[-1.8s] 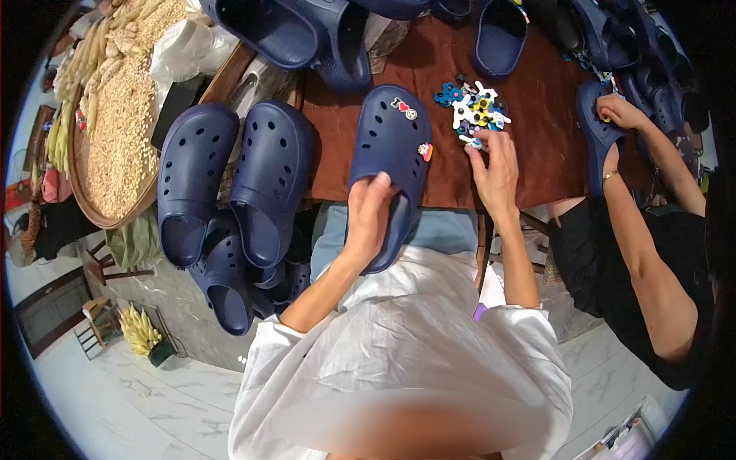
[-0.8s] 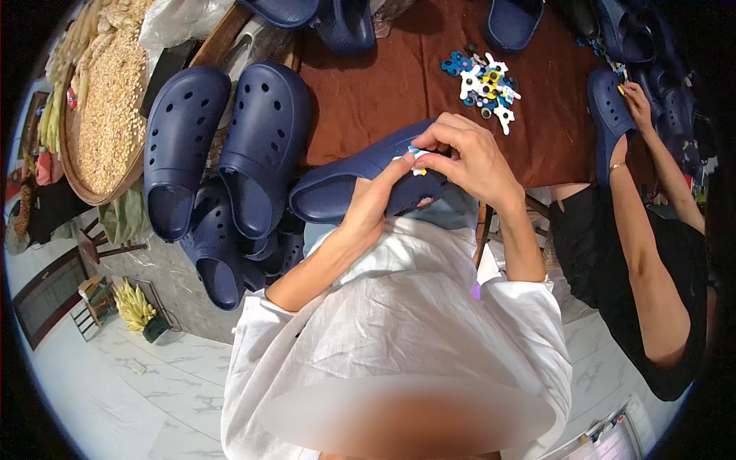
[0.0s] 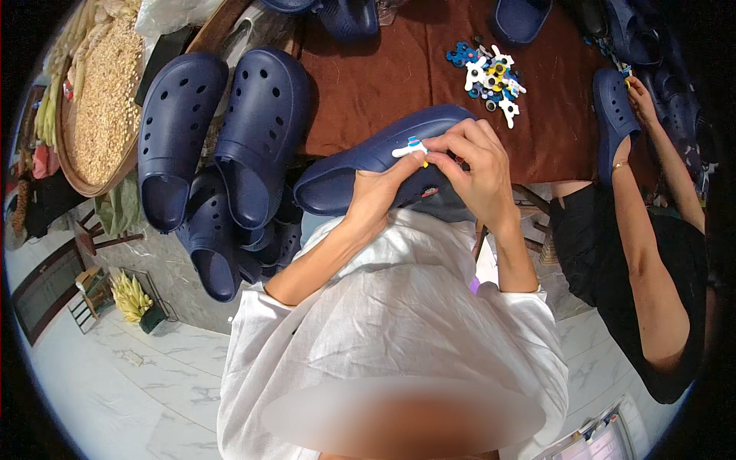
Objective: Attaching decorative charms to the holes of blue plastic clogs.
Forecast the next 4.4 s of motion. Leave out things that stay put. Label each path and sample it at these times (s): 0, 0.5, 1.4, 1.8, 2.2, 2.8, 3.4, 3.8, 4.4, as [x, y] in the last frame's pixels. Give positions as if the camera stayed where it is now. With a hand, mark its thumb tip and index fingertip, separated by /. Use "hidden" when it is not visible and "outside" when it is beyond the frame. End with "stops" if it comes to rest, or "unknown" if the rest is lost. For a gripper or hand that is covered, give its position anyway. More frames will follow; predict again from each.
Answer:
white cartoon dog charm: [414, 149] [413, 150] [413, 147] [415, 144] [416, 145] [418, 148] [412, 157] [410, 160] [397, 149]
round grey charm: hidden hidden [485, 104] [451, 136] [449, 135] [450, 136] [444, 147] [441, 149] [425, 131]
left hand: [420, 155]/[421, 146] [417, 156]/[418, 145] [388, 167]/[412, 144] [387, 168]/[418, 136] unknown
right hand: [434, 156]/[434, 144] [453, 159]/[461, 145] [484, 109]/[494, 103] [458, 136]/[460, 125] [452, 139]/[459, 131] [450, 139]/[465, 103] [446, 147]/[458, 109] [443, 153]/[455, 113] [454, 119]/[453, 94]

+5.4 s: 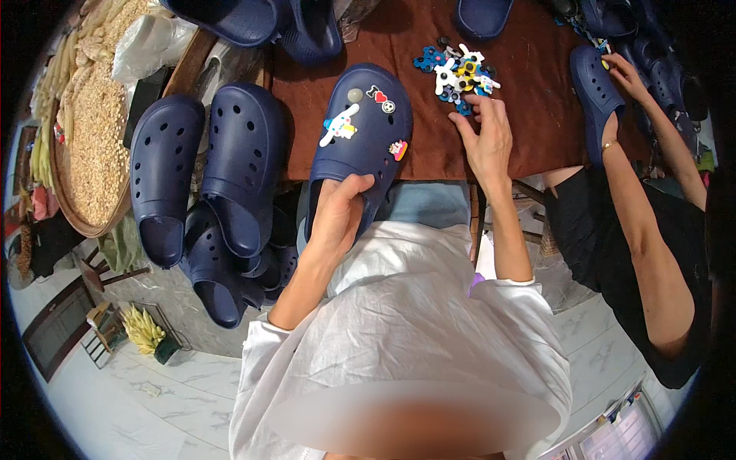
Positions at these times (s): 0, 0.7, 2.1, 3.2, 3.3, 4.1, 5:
white cartoon dog charm: [339, 125] [336, 121] [345, 122] [349, 124] [351, 122] [345, 110] [345, 108]
round grey charm: [355, 95] [346, 91] [363, 92] [369, 94] [371, 94] [360, 82] [359, 81]
small pale blue charm: hidden [400, 161] [389, 158] [390, 162] [390, 161] [391, 146] [393, 141]
small teal blue charm: hidden hidden hidden hidden hidden [446, 99] [390, 160]
left hand: [368, 177]/[366, 147] [371, 168]/[370, 145] [392, 163]/[380, 148] [393, 162]/[380, 146] [391, 159]/[377, 144] [393, 152]/[376, 143] [389, 175]/[380, 149]
right hand: [452, 115]/[470, 101] [408, 157]/[407, 149] [398, 153]/[393, 148] [406, 168]/[403, 155] [405, 167]/[402, 155] [451, 106]/[452, 94] [396, 160]/[392, 151]

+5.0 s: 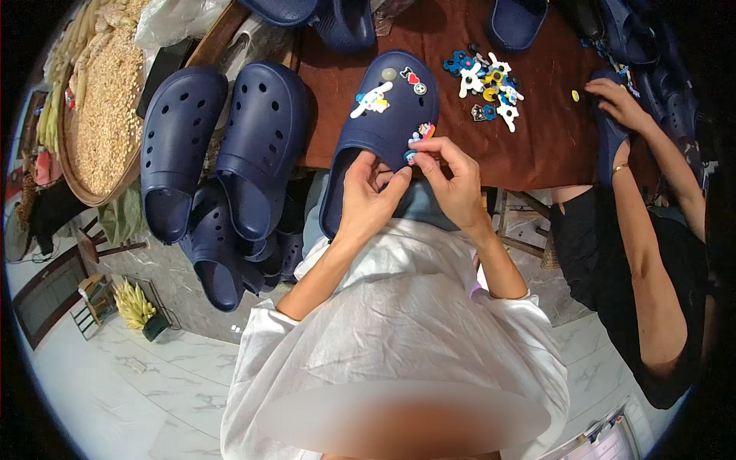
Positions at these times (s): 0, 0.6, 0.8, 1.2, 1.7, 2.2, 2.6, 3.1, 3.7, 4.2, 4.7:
navy clog with heart charm: [379, 138] [378, 137] [379, 137] [378, 142] [386, 133] [439, 103] [531, 43] outside outside stops
white cartoon dog charm: [371, 100] [370, 100] [371, 100] [370, 103] [366, 101] [404, 59] outside hidden hidden hidden hidden
round grey charm: [389, 75] [387, 75] [388, 75] [387, 76] [382, 74] [422, 27] hidden hidden hidden hidden hidden
small pale blue charm: [415, 138] [413, 140] [414, 140] [412, 142] [411, 140] [461, 107] [543, 42] hidden hidden hidden hidden
small teal blue charm: [411, 156] [411, 153] [411, 152] [412, 160] [406, 154] [454, 124] hidden hidden hidden hidden hidden
navy plastic clog: hidden hidden hidden hidden outside outside outside outside outside outside [412, 36]
left hand: [408, 171]/[401, 145] [412, 154]/[402, 143] [411, 153]/[401, 140] [408, 150]/[394, 133] [390, 141]/[393, 134] [436, 146]/[436, 113] [518, 411]/[551, 418] outside [328, 111]/[350, 73] [333, 66]/[313, 24] [391, 111]/[350, 53]
right hand: [417, 157]/[414, 148] [418, 153]/[415, 146] [420, 155]/[417, 147] [419, 169]/[420, 157] [410, 168]/[417, 156] [410, 200]/[431, 153] [502, 111]/[510, 88] outside/[533, 3] outside outside [407, 154]/[425, 142]

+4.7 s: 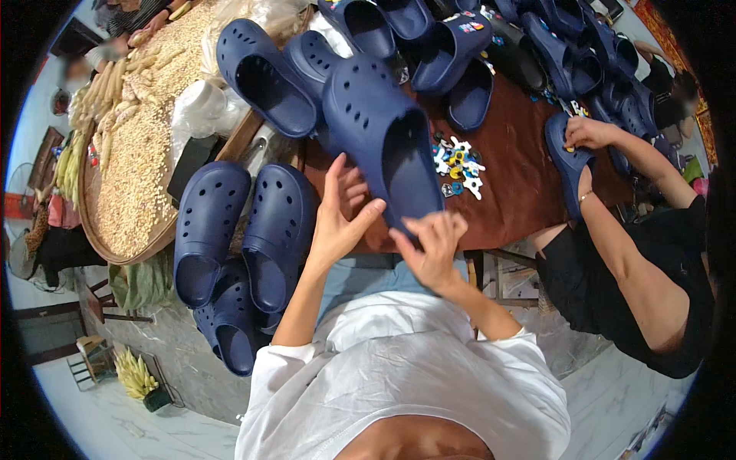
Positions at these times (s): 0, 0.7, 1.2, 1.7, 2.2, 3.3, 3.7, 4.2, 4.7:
navy plastic clog: [383, 144] [383, 221] [378, 221] [378, 215] [377, 213] [377, 213] [377, 210] [378, 216] [374, 230]
white cartoon dog charm: hidden [438, 165] [438, 165] [438, 165] [438, 165] [431, 169] [403, 176] [407, 202] [409, 229]
left hand: [377, 201]/[344, 158] [366, 268]/[351, 234] [220, 352]/[260, 388] [125, 375]/[170, 455] [141, 439]/outside [364, 314]/[384, 311] [394, 205]/[398, 198] [394, 221]/[395, 214] [402, 242]/[393, 224]
right hand: [393, 234]/[405, 222] [408, 239]/[422, 209] [399, 242]/[415, 203] [400, 225]/[411, 200] [442, 184]/[447, 168] [434, 176]/[436, 159] [414, 186]/[410, 178] [418, 200]/[414, 189] [410, 235]/[416, 217]

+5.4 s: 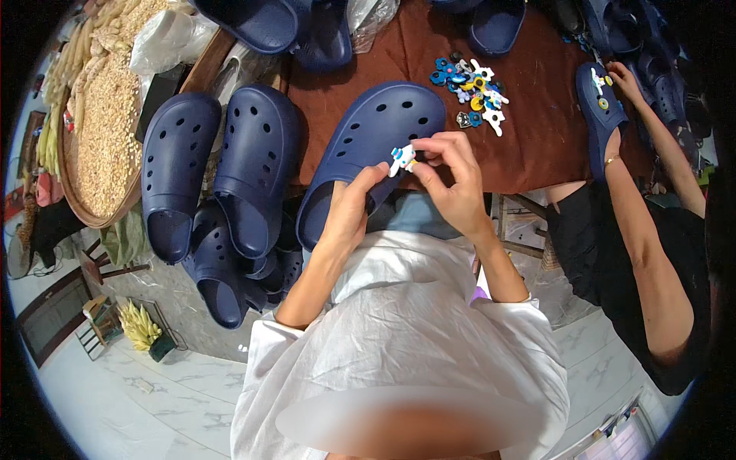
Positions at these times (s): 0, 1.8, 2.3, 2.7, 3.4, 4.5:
white cartoon dog charm: [403, 160] [404, 170] [405, 185] [403, 160] stops
black and white charm: hidden [427, 135] [427, 151] [420, 123] stops
left hand: [380, 167]/[385, 157] [363, 188]/[367, 183] [363, 207]/[376, 189] [366, 161]/[385, 141] [376, 180]/[380, 162] [388, 179]/[379, 158]
right hand: [418, 163]/[418, 147] [429, 132]/[437, 101] [426, 151]/[435, 111] [434, 150]/[443, 129] [404, 182]/[412, 151] [475, 97]/[477, 87]

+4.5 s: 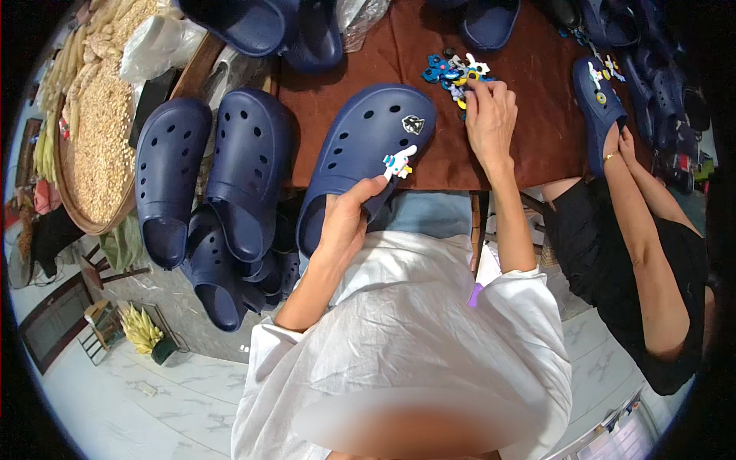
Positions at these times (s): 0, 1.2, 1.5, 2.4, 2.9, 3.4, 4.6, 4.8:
navy plastic clog: [362, 163] [363, 165] [363, 165] [362, 160] [364, 158] [365, 157] [360, 179] [352, 191]
white cartoon dog charm: [399, 163] [401, 169] [404, 177] [399, 163] [398, 163] [401, 162] [415, 189] [412, 199]
black and white charm: [413, 124] [417, 126] [427, 139] [418, 121] [416, 121] [415, 123] [432, 150] [430, 161]
small pink and blue charm: hidden [405, 148] [412, 158] [406, 140] [405, 140] [404, 141] [421, 167] [420, 178]
round yellow charm: hidden [457, 106] [457, 106] [457, 106] [457, 106] [457, 106] [424, 131] [424, 143]
left hand: [381, 180]/[372, 158] [385, 188]/[382, 160] [388, 198]/[385, 168] [372, 177]/[381, 172] [371, 180]/[380, 172] [366, 177]/[373, 160] [379, 205]/[386, 192] [379, 217]/[382, 214]
right hand: [469, 94]/[471, 83] [413, 150]/[412, 139] [414, 158]/[436, 119] [403, 176]/[409, 156] [405, 170]/[410, 154] [458, 119]/[466, 106] [427, 128]/[429, 121] [428, 140]/[429, 133]

